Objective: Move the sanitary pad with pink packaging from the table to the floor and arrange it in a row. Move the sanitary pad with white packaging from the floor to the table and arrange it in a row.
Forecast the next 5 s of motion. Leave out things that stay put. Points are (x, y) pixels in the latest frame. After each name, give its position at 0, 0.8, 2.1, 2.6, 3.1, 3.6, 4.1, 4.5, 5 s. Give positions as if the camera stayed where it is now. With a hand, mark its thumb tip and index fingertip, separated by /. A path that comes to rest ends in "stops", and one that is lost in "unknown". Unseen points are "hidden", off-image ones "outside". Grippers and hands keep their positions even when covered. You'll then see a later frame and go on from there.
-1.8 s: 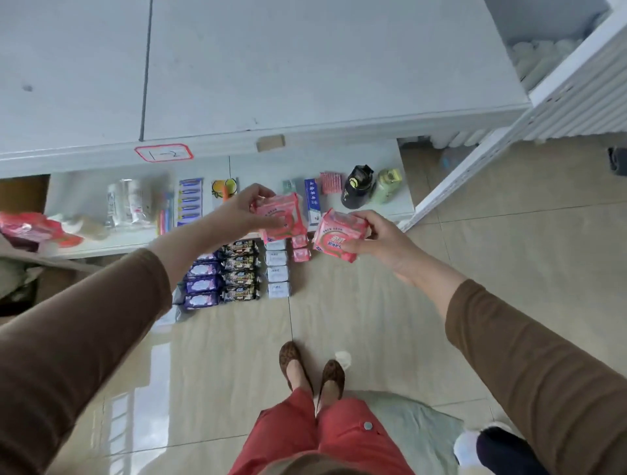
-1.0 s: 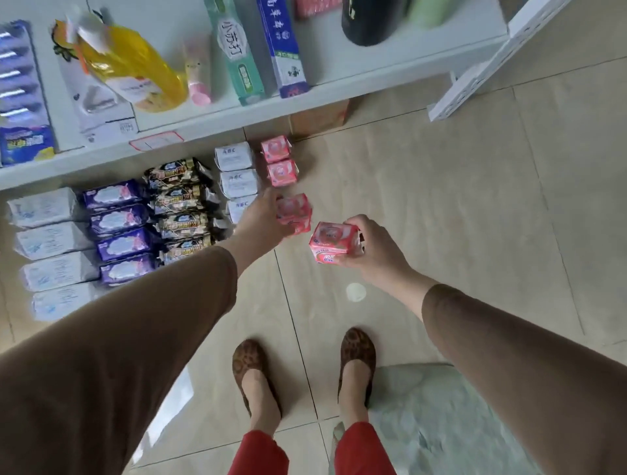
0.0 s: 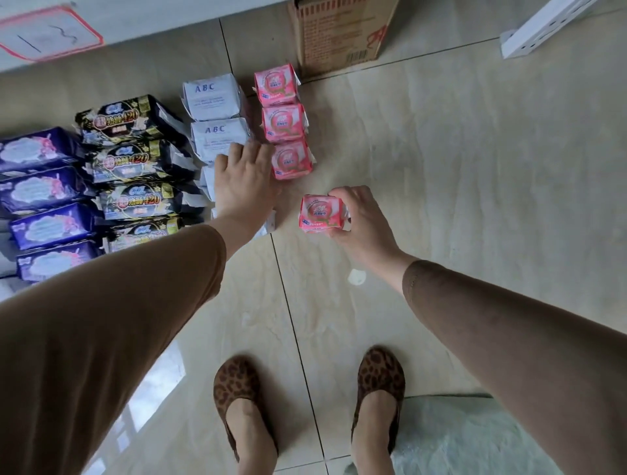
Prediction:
pink sanitary pad pack: (322, 213) (301, 192) stops
large white sanitary pad pack: outside outside outside outside outside (4, 348) hidden hidden hidden
left hand: (278, 184)/(266, 153) (249, 245)/(245, 219) outside outside outside outside unknown
right hand: (334, 233)/(331, 200) (321, 213)/(309, 175) outside outside (3, 353)/(1, 301) (26, 373)/(31, 328) unknown

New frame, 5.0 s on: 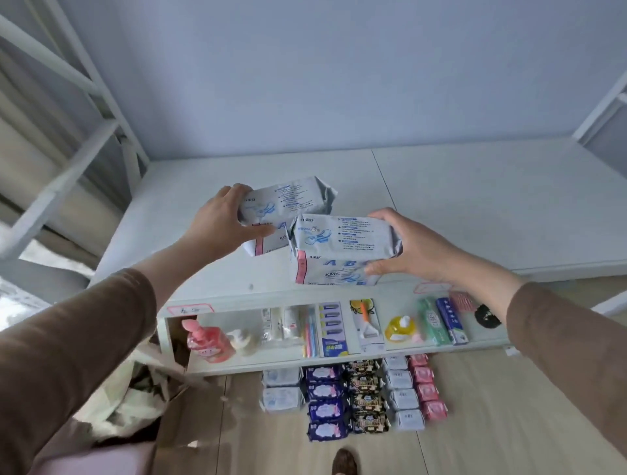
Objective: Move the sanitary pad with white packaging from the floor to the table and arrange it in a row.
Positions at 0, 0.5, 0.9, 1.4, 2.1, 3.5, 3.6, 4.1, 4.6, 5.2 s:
large white sanitary pad pack: (343, 250) (290, 195) (265, 175) (259, 165) (258, 153) stops
large white sanitary pad pack: (284, 209) (263, 159) (257, 139) (254, 129) stops
large white sanitary pad pack: (281, 399) (281, 399) (281, 399) (281, 399) (281, 399) (281, 399) (281, 399) (275, 404) (270, 440) (290, 448)
large white sanitary pad pack: (281, 377) (281, 377) (281, 377) (281, 377) (281, 377) (281, 377) (281, 377) (282, 377) (273, 396) (251, 411)
left hand: (272, 229)/(252, 197) (253, 169)/(240, 148) (247, 149)/(235, 130) (219, 155)/(216, 133) (226, 202)/(223, 187) (266, 432)/(263, 414) (265, 422)/(261, 404) (273, 387)/(264, 365) (266, 411)/(254, 393) (244, 436)/(226, 402)
right hand: (364, 273)/(364, 224) (307, 210)/(309, 177) (280, 189)/(287, 161) (276, 175)/(279, 148) (285, 188)/(285, 166) (306, 426)/(306, 403) (303, 418)/(302, 396) (287, 415)/(292, 390) (284, 452)/(287, 426) (315, 461)/(305, 411)

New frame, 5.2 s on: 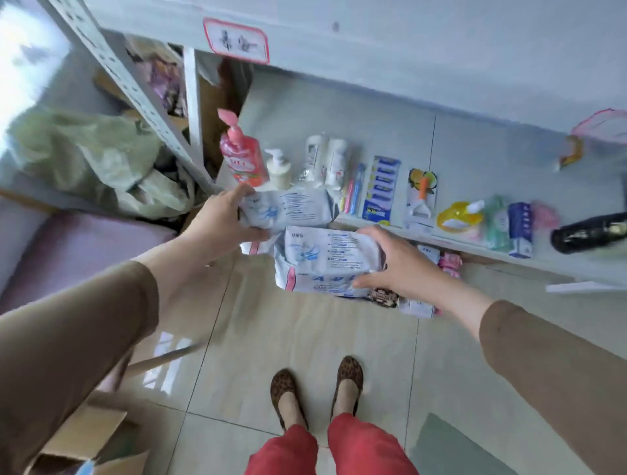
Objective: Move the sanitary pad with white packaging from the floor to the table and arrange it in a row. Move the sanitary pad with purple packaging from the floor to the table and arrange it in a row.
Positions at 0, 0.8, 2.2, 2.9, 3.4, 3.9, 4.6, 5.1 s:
large white sanitary pad pack: (328, 261) outside outside outside stops
large white sanitary pad pack: (286, 213) outside outside stops
purple sanitary pad pack: (335, 286) (335, 286) (335, 286) (335, 286) (335, 286) (333, 286) (343, 313) (458, 242)
purple sanitary pad pack: (341, 268) (341, 268) (341, 268) (341, 268) (341, 268) (343, 270) (330, 277) (409, 175)
left hand: (271, 237)/(257, 198) outside outside (326, 207)/(332, 181) (315, 296)/(315, 278) (332, 273)/(333, 258) (318, 285)/(313, 271) (383, 200)/(371, 160)
right hand: (350, 286)/(352, 236) outside outside (462, 204)/(464, 185) (365, 312)/(372, 295) (348, 291)/(350, 283) (350, 326)/(356, 306) (487, 258)/(495, 216)

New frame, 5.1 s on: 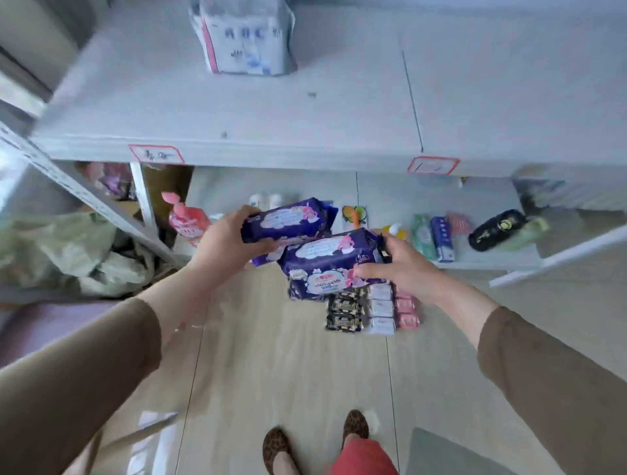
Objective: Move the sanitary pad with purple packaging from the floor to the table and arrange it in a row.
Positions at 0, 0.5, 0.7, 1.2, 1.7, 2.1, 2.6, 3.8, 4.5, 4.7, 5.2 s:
purple sanitary pad pack: (333, 264) (396, 82) (399, 39) (362, 6) (350, 5) (345, 1) outside stops
purple sanitary pad pack: (289, 224) (362, 21) outside outside outside outside stops
purple sanitary pad pack: (306, 288) (306, 288) (306, 288) (306, 288) (306, 288) (306, 288) (306, 288) (306, 288) (298, 295) (296, 303) (317, 306)
purple sanitary pad pack: (306, 273) (306, 273) (306, 273) (306, 273) (306, 273) (306, 273) (306, 273) (306, 273) (310, 274) (301, 282) (290, 283)
left hand: (276, 245)/(264, 218) (337, 48)/(328, 18) outside outside outside outside outside (285, 302)/(281, 287) (299, 282)/(297, 269) (292, 289)/(288, 278) (279, 298)/(270, 279)
right hand: (354, 272)/(354, 241) (430, 84)/(430, 51) (430, 37)/(432, 9) (381, 8)/outside (367, 5)/outside (362, 1)/outside (389, 14)/outside (325, 309)/(327, 297) (308, 301)/(311, 289) (305, 310)/(308, 298) (330, 314)/(330, 292)

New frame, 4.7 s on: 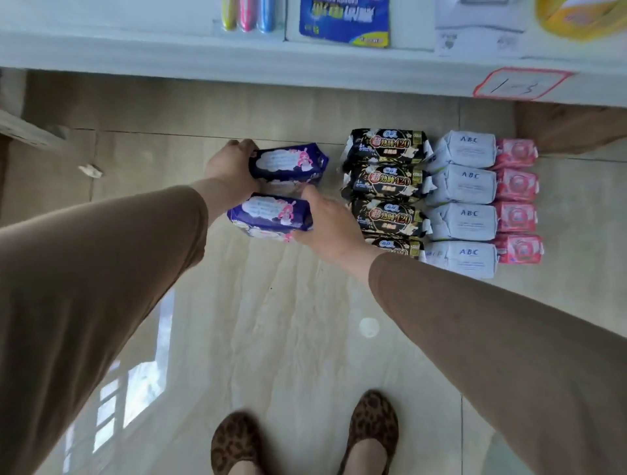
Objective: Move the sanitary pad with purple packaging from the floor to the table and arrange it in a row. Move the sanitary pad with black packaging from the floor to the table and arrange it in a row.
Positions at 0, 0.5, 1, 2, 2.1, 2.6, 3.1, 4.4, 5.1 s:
black sanitary pad pack: (394, 247) (394, 247) (394, 247) (394, 247) (394, 247) (394, 247) (394, 247) (394, 247) (397, 313)
black sanitary pad pack: (386, 216) (386, 216) (386, 216) (386, 216) (386, 216) (386, 216) (386, 216) (386, 216) (383, 245)

